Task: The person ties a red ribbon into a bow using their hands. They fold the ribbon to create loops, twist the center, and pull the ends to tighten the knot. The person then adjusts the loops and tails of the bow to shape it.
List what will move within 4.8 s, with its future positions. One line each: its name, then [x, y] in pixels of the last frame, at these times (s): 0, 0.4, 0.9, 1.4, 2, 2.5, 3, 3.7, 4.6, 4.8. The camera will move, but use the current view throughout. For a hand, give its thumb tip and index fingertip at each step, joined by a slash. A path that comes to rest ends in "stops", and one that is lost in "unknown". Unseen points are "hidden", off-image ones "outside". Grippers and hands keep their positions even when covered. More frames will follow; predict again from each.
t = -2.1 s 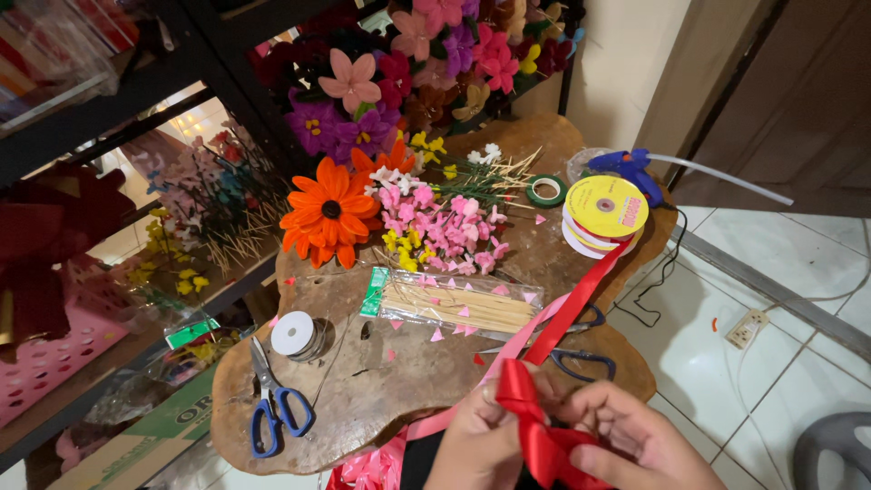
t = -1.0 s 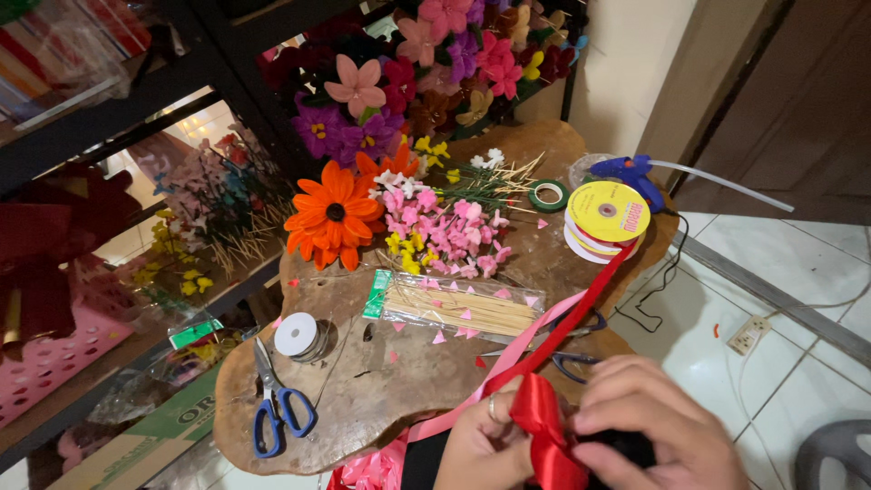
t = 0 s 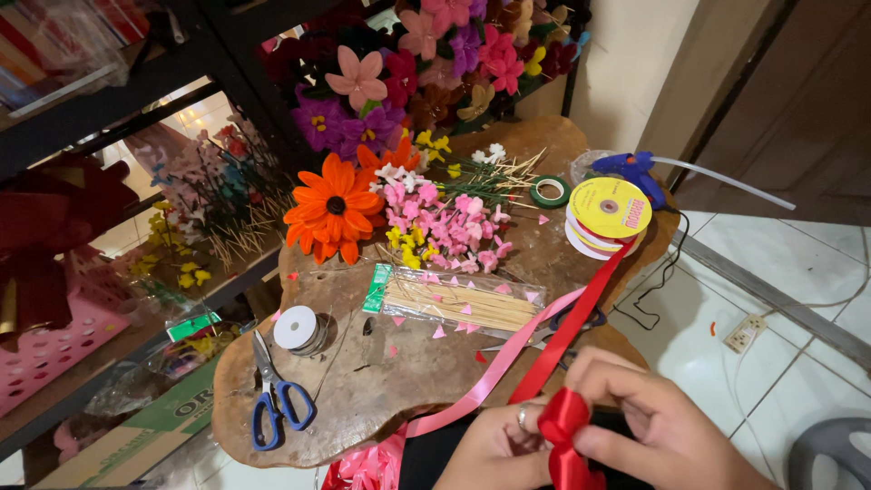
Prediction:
red satin ribbon: [565, 438] [511, 456] [477, 471] [546, 445] [565, 418] [558, 431] [564, 425] [564, 415] [573, 422] [574, 421]
left hand: [578, 456]/[566, 449] [519, 440]/[509, 442] outside/[494, 484] [540, 465]/[538, 451] [583, 489]/[589, 463] [560, 436]/[565, 417] [564, 432]/[565, 419] [562, 430]/[556, 415] [568, 433]/[557, 428] [569, 428]/[557, 425]
right hand: [577, 433]/[573, 430] [555, 464]/[535, 449] [544, 460]/[533, 451] [604, 403]/[540, 401] [558, 429]/[527, 371] [580, 438]/[565, 367] [587, 435]/[581, 355] [586, 432]/[584, 353] [593, 438]/[596, 362] [592, 435]/[600, 361]

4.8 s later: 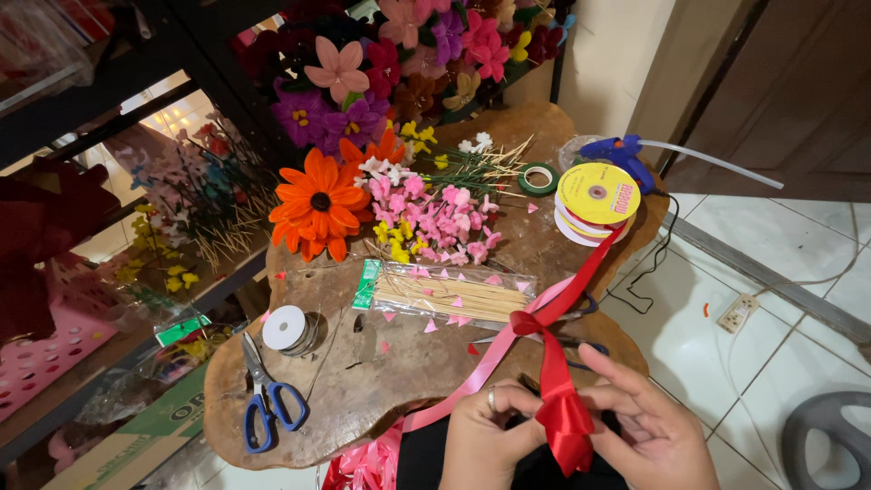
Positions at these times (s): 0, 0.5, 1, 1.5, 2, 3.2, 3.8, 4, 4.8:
red satin ribbon: [563, 412] [562, 435] [557, 422] [554, 426] [554, 421] [541, 418] [494, 428] [510, 413] [559, 402]
left hand: [559, 419]/[546, 417] [558, 428]/[542, 417] [556, 428]/[545, 425] [553, 426]/[546, 422] [556, 423]/[559, 414] [536, 422]/[525, 422] [509, 459]/[525, 463] [526, 437]/[542, 444] [559, 411]/[546, 415]
right hand: [582, 425]/[587, 351] [577, 431]/[573, 358] [571, 429]/[576, 347] [569, 424]/[574, 352] [568, 423]/[572, 366] [572, 427]/[569, 377] [536, 418]/[529, 410] [551, 359]/[529, 353] [578, 416]/[582, 410]

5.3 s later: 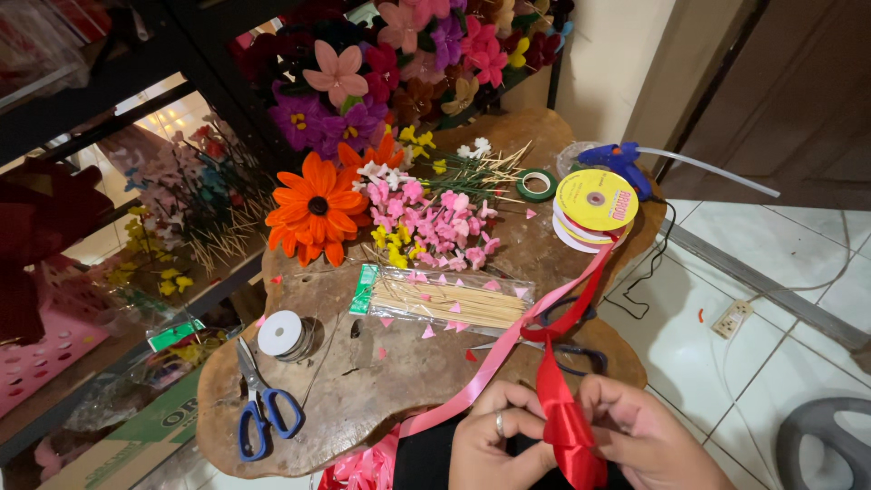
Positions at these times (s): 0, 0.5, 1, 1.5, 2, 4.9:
red satin ribbon: [569, 429] [567, 424] [534, 426] [552, 442] [483, 383] [400, 395]
left hand: [571, 435]/[555, 440] [571, 437]/[561, 427] [538, 429]/[539, 415] outside [444, 401]/[437, 405] [374, 434]/[409, 400]
right hand: [575, 435]/[589, 426] [577, 427]/[601, 416] [558, 434]/[580, 424] [541, 467]/[535, 467] [560, 364]/[576, 354] [514, 469]/[424, 392]

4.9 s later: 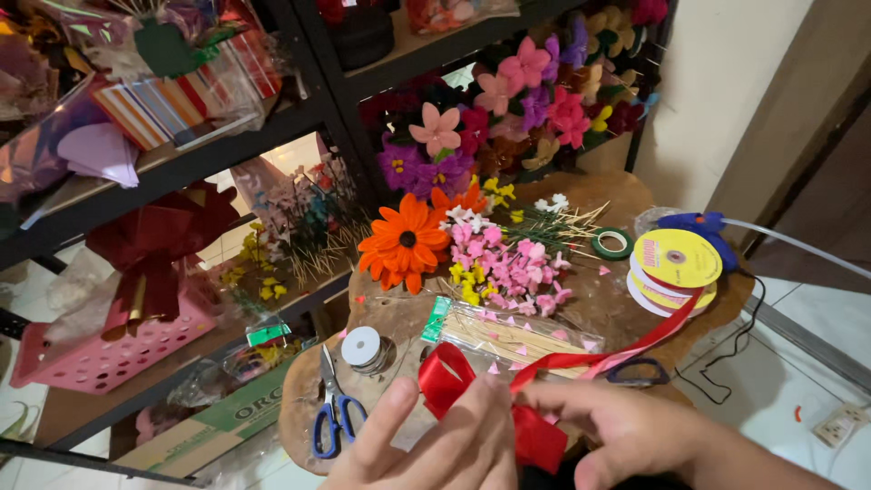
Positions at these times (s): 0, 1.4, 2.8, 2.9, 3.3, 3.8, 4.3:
red satin ribbon: [490, 402] [588, 440] [575, 444] [577, 444] stops
left hand: [467, 429]/[501, 404] [591, 454]/[577, 453] [586, 470]/[586, 457] [590, 470]/[580, 467] [590, 466]/[583, 458] [596, 466]/[582, 458] [597, 466]/[584, 463]
right hand: [590, 475]/[502, 410] [614, 450]/[620, 441] [599, 469]/[614, 465] [600, 466]/[615, 465] [603, 463]/[610, 460] [606, 464]/[620, 446] [606, 465]/[614, 456]

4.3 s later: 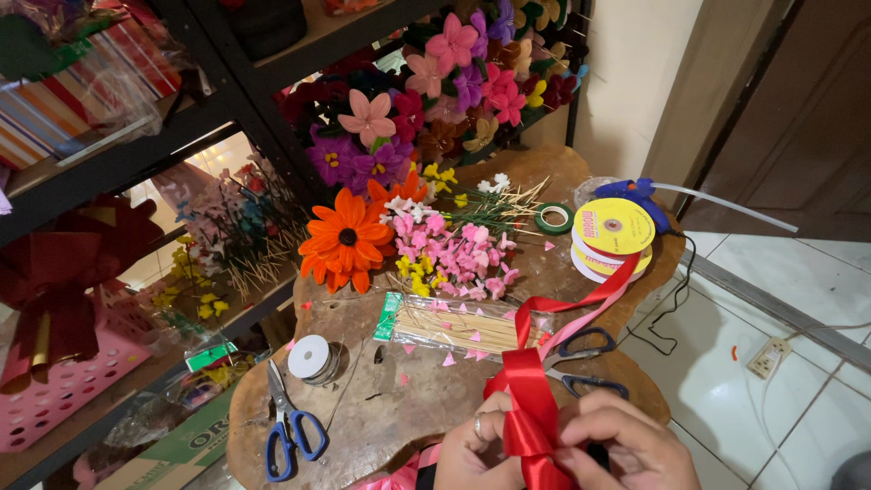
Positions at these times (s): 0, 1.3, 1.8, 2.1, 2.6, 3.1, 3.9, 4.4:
red satin ribbon: [531, 430] [529, 435] [538, 440] [540, 441] [537, 439] [530, 431] [532, 431] [430, 423]
left hand: [546, 452]/[533, 451] [547, 467]/[535, 457] [554, 462]/[533, 464] [549, 455]/[533, 458] [544, 447]/[532, 447] [543, 445]/[537, 440] [538, 454]/[524, 448] [437, 423]/[438, 401]
right hand: [554, 449]/[561, 440] [558, 459]/[557, 452] [556, 455]/[565, 456] [554, 447]/[562, 447] [562, 442]/[567, 437] [558, 447]/[566, 442] [549, 449]/[564, 436] [599, 441]/[594, 444]

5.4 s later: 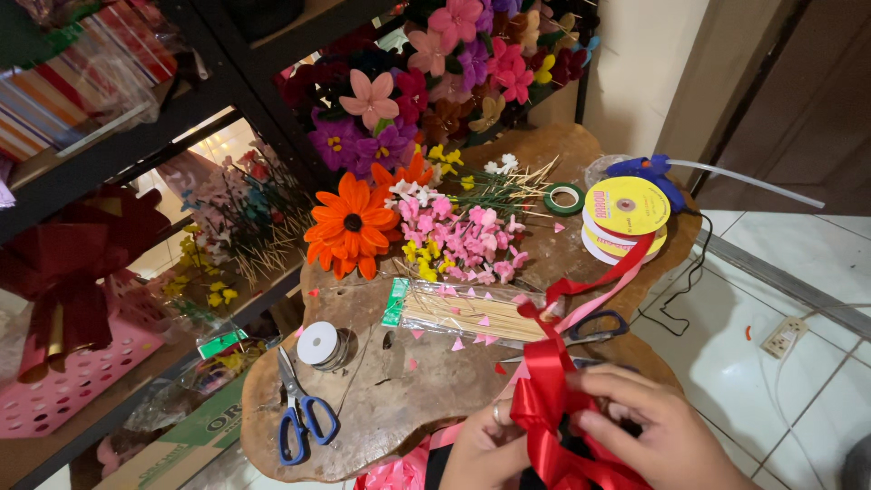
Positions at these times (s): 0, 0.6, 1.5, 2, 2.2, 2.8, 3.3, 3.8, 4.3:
red satin ribbon: [547, 419] [554, 407] [564, 413] [570, 411] [575, 416] [570, 415] [546, 430] [571, 448] [565, 436]
left hand: [552, 439]/[557, 417] [558, 421]/[557, 397] [572, 432]/[576, 410] [572, 432]/[559, 430] [578, 433]/[563, 438] [572, 438]/[557, 433] [553, 430]/[547, 415] [566, 476]/[557, 459] [568, 447]/[561, 423]
right hand: [582, 419]/[568, 390] [588, 439]/[577, 374] [589, 424]/[585, 424] [587, 433]/[577, 428] [590, 436]/[583, 420] [587, 432]/[588, 435] [598, 391]/[593, 392] [592, 387]/[570, 348] [584, 428]/[577, 402]

